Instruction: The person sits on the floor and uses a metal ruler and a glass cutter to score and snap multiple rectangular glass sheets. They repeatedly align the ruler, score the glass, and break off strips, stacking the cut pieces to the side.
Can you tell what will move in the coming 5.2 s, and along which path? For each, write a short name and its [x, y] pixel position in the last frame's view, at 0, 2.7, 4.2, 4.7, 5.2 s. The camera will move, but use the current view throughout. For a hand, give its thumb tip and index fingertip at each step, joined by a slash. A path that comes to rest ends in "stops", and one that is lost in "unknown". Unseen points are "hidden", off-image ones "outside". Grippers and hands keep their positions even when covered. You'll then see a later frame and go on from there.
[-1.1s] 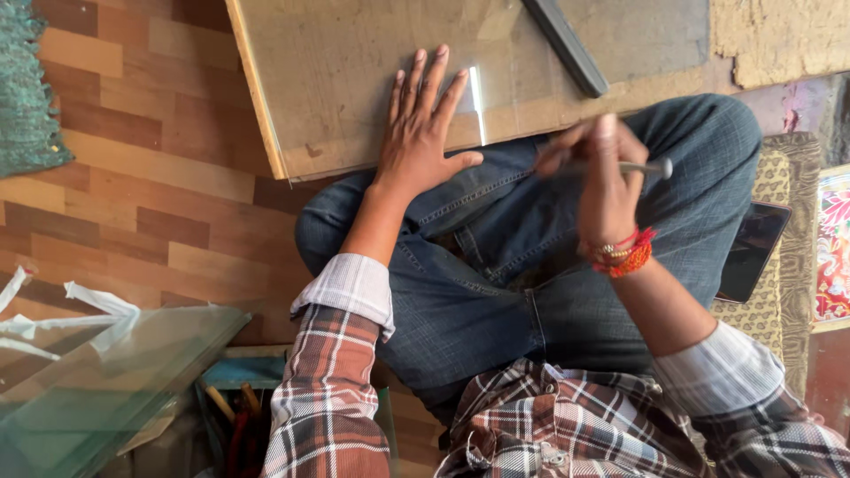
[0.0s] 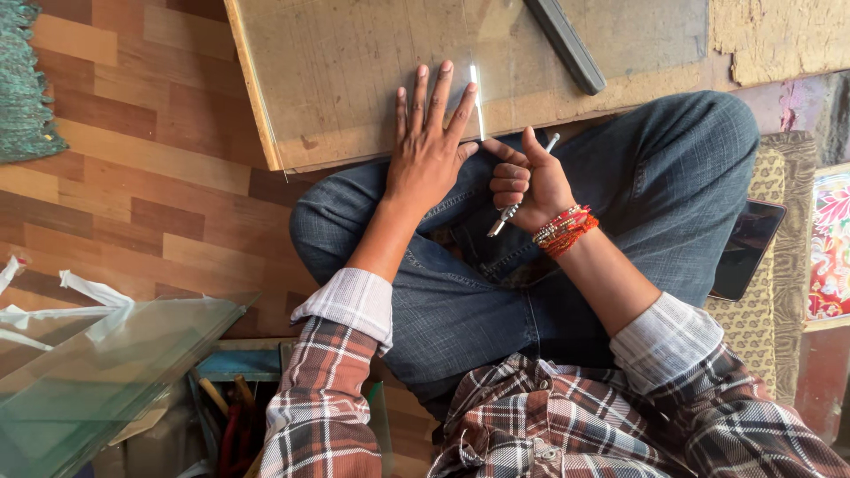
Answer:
metal glass cutter: [523, 186] hidden [490, 61] [486, 71] [489, 74]
long dark metal ruler: [563, 40] [563, 40] [314, 32] [412, 32] [439, 50]
clear rectangular glass sheet: [379, 73] [43, 381] hidden hidden hidden
clear rectangular glass sheet: hidden hidden [439, 26] [392, 36] [371, 37]
left hand: [476, 146]/[473, 82] [97, 354]/outside [347, 110]/[326, 62] [445, 145]/[441, 101] [455, 123]/[438, 5]
right hand: [531, 127]/[491, 144] [513, 84]/[516, 31] [468, 68]/[455, 42] [458, 79]/[457, 39] [462, 79]/[458, 38]

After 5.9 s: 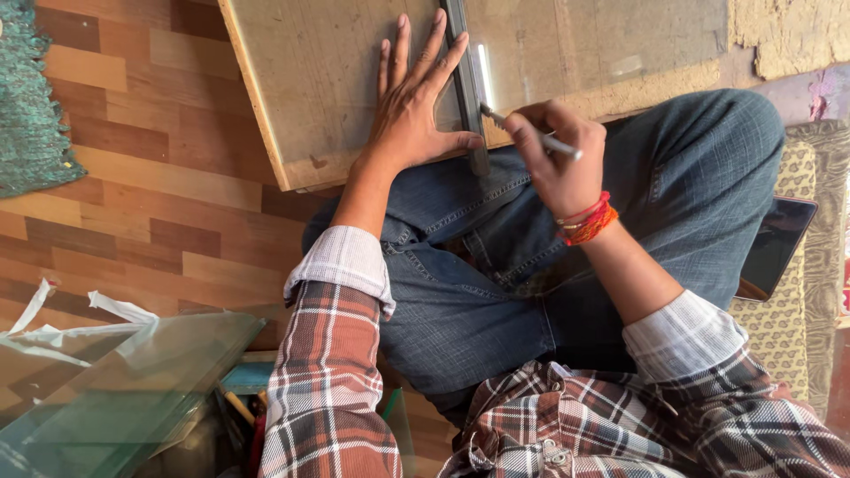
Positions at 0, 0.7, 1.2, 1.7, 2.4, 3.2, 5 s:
metal glass cutter: [531, 133] outside hidden hidden [571, 186] [526, 198] [569, 214]
long dark metal ruler: [466, 80] [464, 65] [463, 65] [463, 66] [531, 65] [552, 75] hidden
clear rectangular glass sheet: [379, 73] [379, 73] [379, 73] [379, 73] [375, 78] [386, 97] hidden
left hand: [481, 155]/[464, 35] [486, 156]/[463, 30] [482, 157]/[460, 31] [481, 151]/[461, 31] [494, 162]/[475, 51] [480, 184]/[482, 152] unknown
right hand: [512, 118]/[520, 118] [478, 11]/[487, 4] unknown

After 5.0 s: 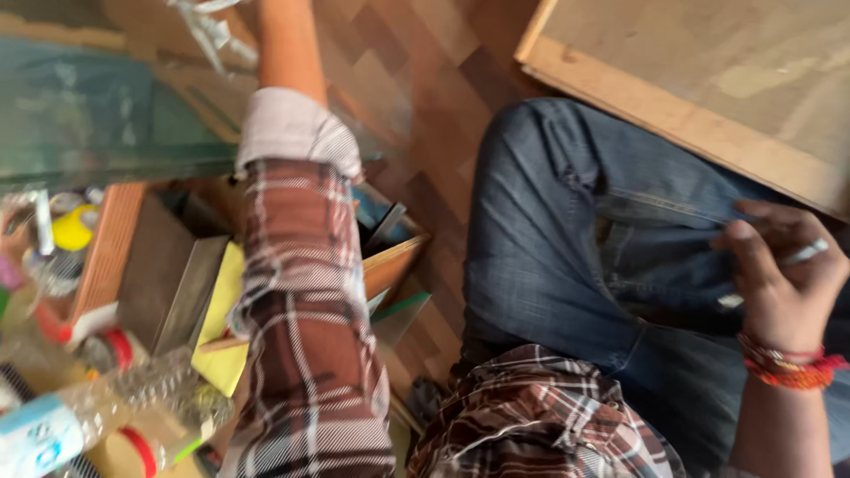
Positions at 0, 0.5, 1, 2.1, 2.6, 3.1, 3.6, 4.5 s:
metal glass cutter: [777, 271] [773, 274] [760, 273] outside [738, 207] outside outside outside
long dark metal ruler: hidden hidden hidden outside [762, 77] [755, 97] [767, 92] [771, 101]
clear rectangular glass sheet: hidden hidden hidden [710, 50] [660, 33] [659, 23] stops
right hand: [736, 222]/[742, 214] [739, 223]/[754, 213] [740, 213]/[752, 203] [810, 214]/outside [677, 175]/[750, 132] outside outside outside

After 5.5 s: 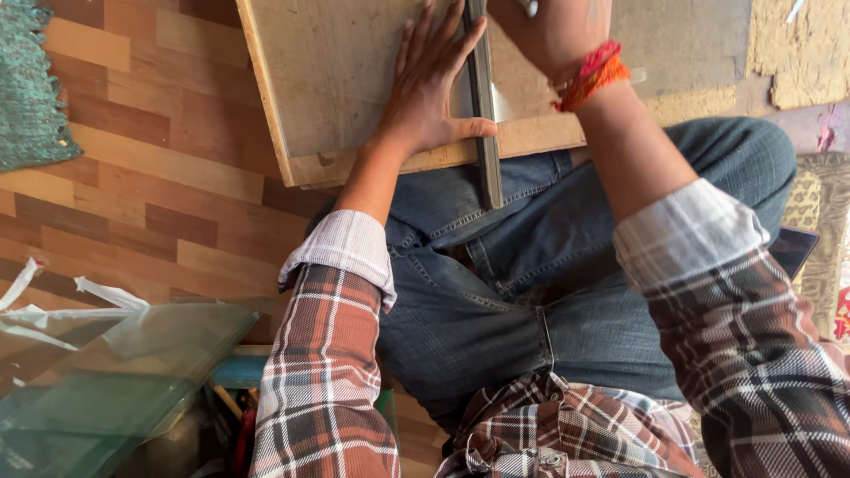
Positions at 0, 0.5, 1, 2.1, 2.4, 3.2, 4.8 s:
metal glass cutter: hidden hidden hidden [544, 228] [539, 215] [540, 209] hidden
long dark metal ruler: [483, 96] [481, 89] [482, 95] [547, 119] stops
clear rectangular glass sheet: [385, 73] [385, 73] [385, 73] [395, 96] [395, 100] [395, 108] hidden
left hand: [496, 139]/[479, 18] [495, 138]/[481, 17] [495, 135]/[479, 19] [496, 187]/[490, 93] [493, 169]/[491, 100] [490, 167]/[492, 116] unknown

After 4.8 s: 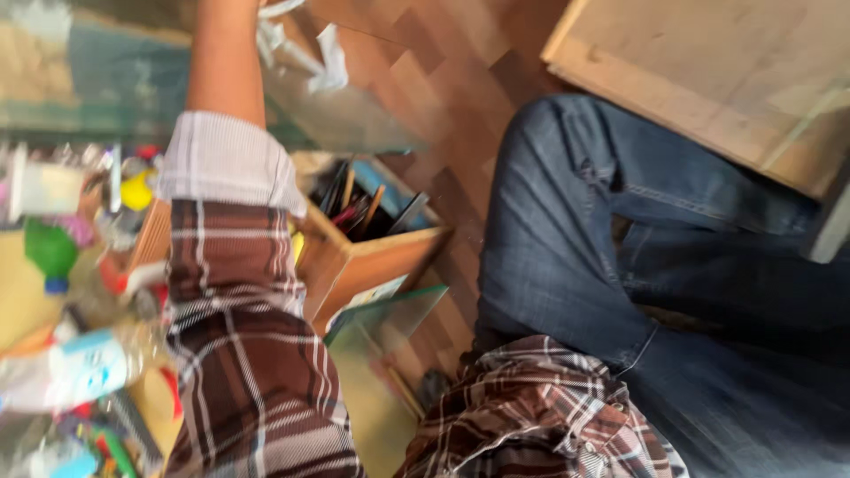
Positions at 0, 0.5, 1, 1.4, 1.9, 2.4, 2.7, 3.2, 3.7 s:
metal glass cutter: hidden hidden hidden [819, 71] [831, 100] [813, 136] [810, 135] [821, 116] outside
long dark metal ruler: [833, 219] [833, 219] [833, 219] [833, 219] [665, 0] outside outside [793, 72] [781, 85]
clear rectangular glass sheet: hidden hidden outside outside [802, 40] [804, 49] [753, 25] [711, 17] [703, 16]

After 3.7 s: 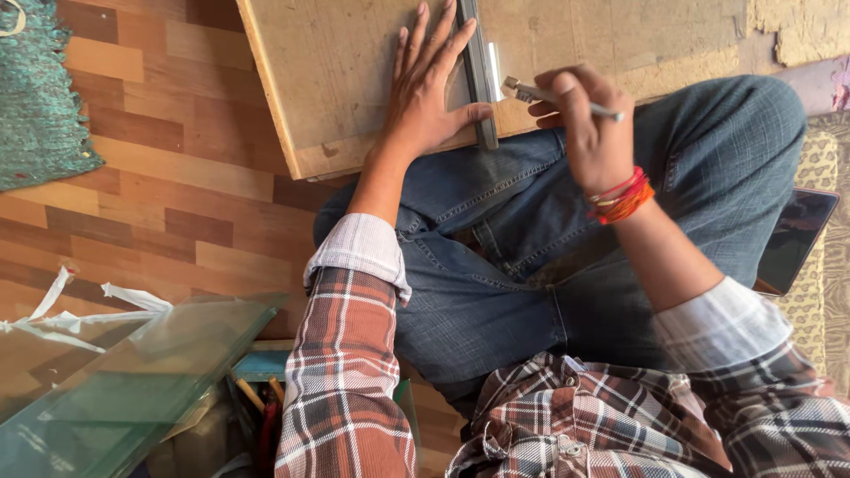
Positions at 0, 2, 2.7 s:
metal glass cutter: [563, 100] outside [626, 111]
long dark metal ruler: [477, 66] [479, 52] [528, 45]
left hand: [495, 116]/[468, 20] [496, 113]/[473, 14] [507, 143]/[480, 35]
right hand: [564, 73]/[540, 81] [483, 7]/outside [593, 73]/[588, 84]

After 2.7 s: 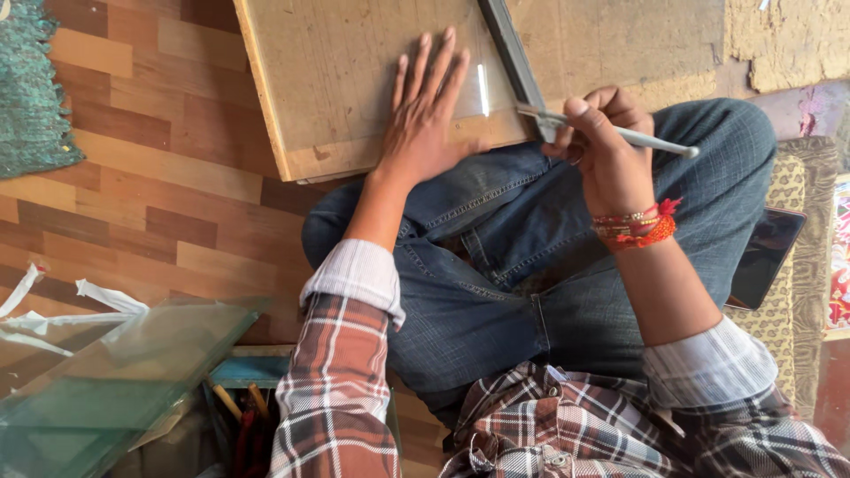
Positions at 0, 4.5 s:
metal glass cutter: [608, 130] [676, 109]
long dark metal ruler: [518, 64] [544, 56]
left hand: [496, 156]/[473, 53] [499, 80]/[470, 8]
right hand: [579, 94]/[574, 103] [607, 115]/[640, 83]

